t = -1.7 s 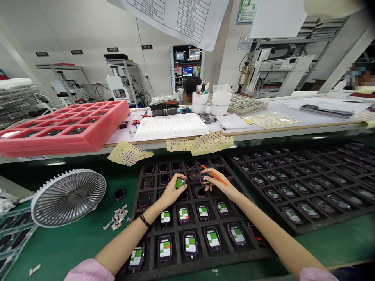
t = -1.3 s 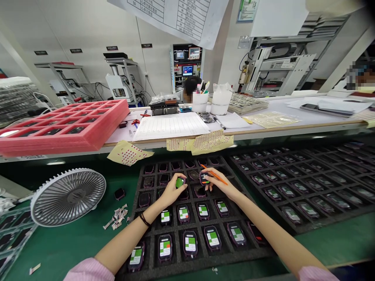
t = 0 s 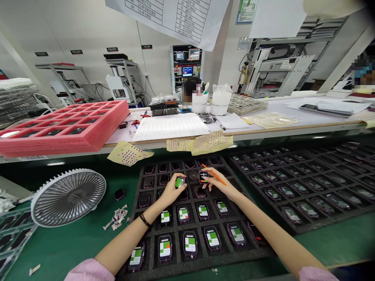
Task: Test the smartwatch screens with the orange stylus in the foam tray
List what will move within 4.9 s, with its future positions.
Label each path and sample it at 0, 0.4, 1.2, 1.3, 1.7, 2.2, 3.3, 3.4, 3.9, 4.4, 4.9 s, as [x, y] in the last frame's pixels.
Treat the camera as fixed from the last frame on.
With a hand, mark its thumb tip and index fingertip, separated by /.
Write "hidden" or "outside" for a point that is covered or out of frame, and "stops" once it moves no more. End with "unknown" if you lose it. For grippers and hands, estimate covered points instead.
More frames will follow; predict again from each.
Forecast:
orange stylus: [214, 175] [214, 175] [213, 175] [213, 175] [214, 175] [210, 178] [205, 170] [205, 170] [209, 173] [211, 172] [212, 173]

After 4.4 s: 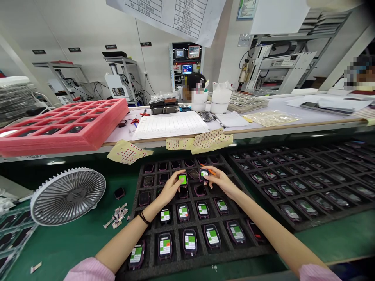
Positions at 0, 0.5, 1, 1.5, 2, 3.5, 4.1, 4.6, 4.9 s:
left hand: [183, 178]/[185, 171] [183, 178]/[186, 172] [183, 178]/[185, 171] [185, 179]/[185, 170] [187, 185]/[186, 169] [186, 182]/[186, 170] stops

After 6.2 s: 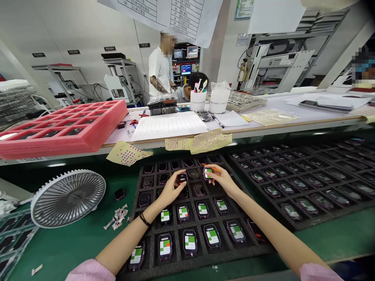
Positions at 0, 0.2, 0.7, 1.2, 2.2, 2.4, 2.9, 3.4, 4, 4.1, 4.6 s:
purple smartwatch body: [182, 179] [182, 179] [182, 180] [183, 181] [185, 186] [185, 187] [185, 183] [185, 183] [185, 185] [186, 186] [184, 183]
purple smartwatch body: [208, 173] [208, 173] [208, 173] [209, 174] [208, 174] [207, 174] [207, 173] [207, 177] [204, 180] [204, 180] [204, 176]
left hand: [185, 182]/[186, 172] [185, 182]/[186, 172] [185, 182]/[186, 173] [185, 182]/[187, 174] [186, 182]/[190, 179] [185, 181]/[190, 179] [186, 181]/[189, 176] [187, 182]/[189, 176] [188, 183]/[190, 178] [188, 184]/[191, 178] [187, 184]/[189, 175]
right hand: [206, 172]/[204, 168] [205, 173]/[205, 168] [206, 173]/[205, 169] [207, 169]/[205, 169] [207, 169]/[204, 168] [207, 170]/[204, 168] [205, 173]/[204, 168] [205, 172]/[202, 171] [203, 175]/[200, 175] [203, 175]/[200, 175] [204, 175]/[202, 169]

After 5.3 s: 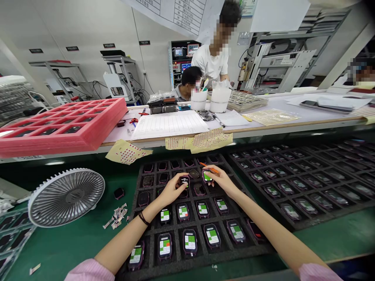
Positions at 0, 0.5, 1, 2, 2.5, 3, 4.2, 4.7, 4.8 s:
left hand: [187, 183]/[189, 175] [187, 184]/[189, 175] [189, 187]/[193, 182] [187, 182]/[187, 174] [187, 183]/[187, 174] [187, 182]/[188, 174] [184, 177]/[186, 175] stops
right hand: [205, 173]/[203, 170] [203, 177]/[202, 169] [202, 178]/[200, 173] [202, 181]/[201, 166] [203, 178]/[200, 166] [207, 170]/[205, 168] stops

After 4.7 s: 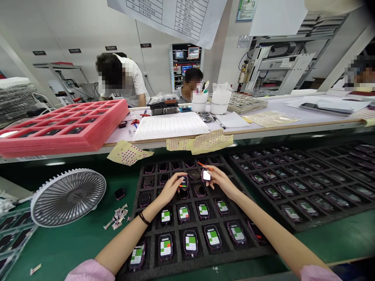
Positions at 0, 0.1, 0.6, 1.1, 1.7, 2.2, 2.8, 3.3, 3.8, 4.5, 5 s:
purple smartwatch body: [206, 176] [206, 176] [206, 176] [208, 175] [207, 178] [205, 181] [205, 182] [204, 181] [205, 181] [205, 183] [204, 184]
left hand: [184, 178]/[187, 175] [184, 178]/[187, 175] [184, 178]/[187, 176] [185, 179]/[187, 176] [186, 181]/[189, 178] [186, 182]/[190, 181] [187, 182]/[191, 182] [187, 183]/[189, 178] [187, 182]/[189, 178] [187, 183]/[190, 179] [188, 184]/[191, 181]
right hand: [208, 172]/[203, 167] [208, 172]/[202, 168] [207, 172]/[203, 168] [208, 172]/[203, 168] [206, 173]/[202, 170] [204, 174]/[200, 173] [203, 175]/[199, 174] [204, 175]/[200, 173] [203, 177]/[200, 173] stops

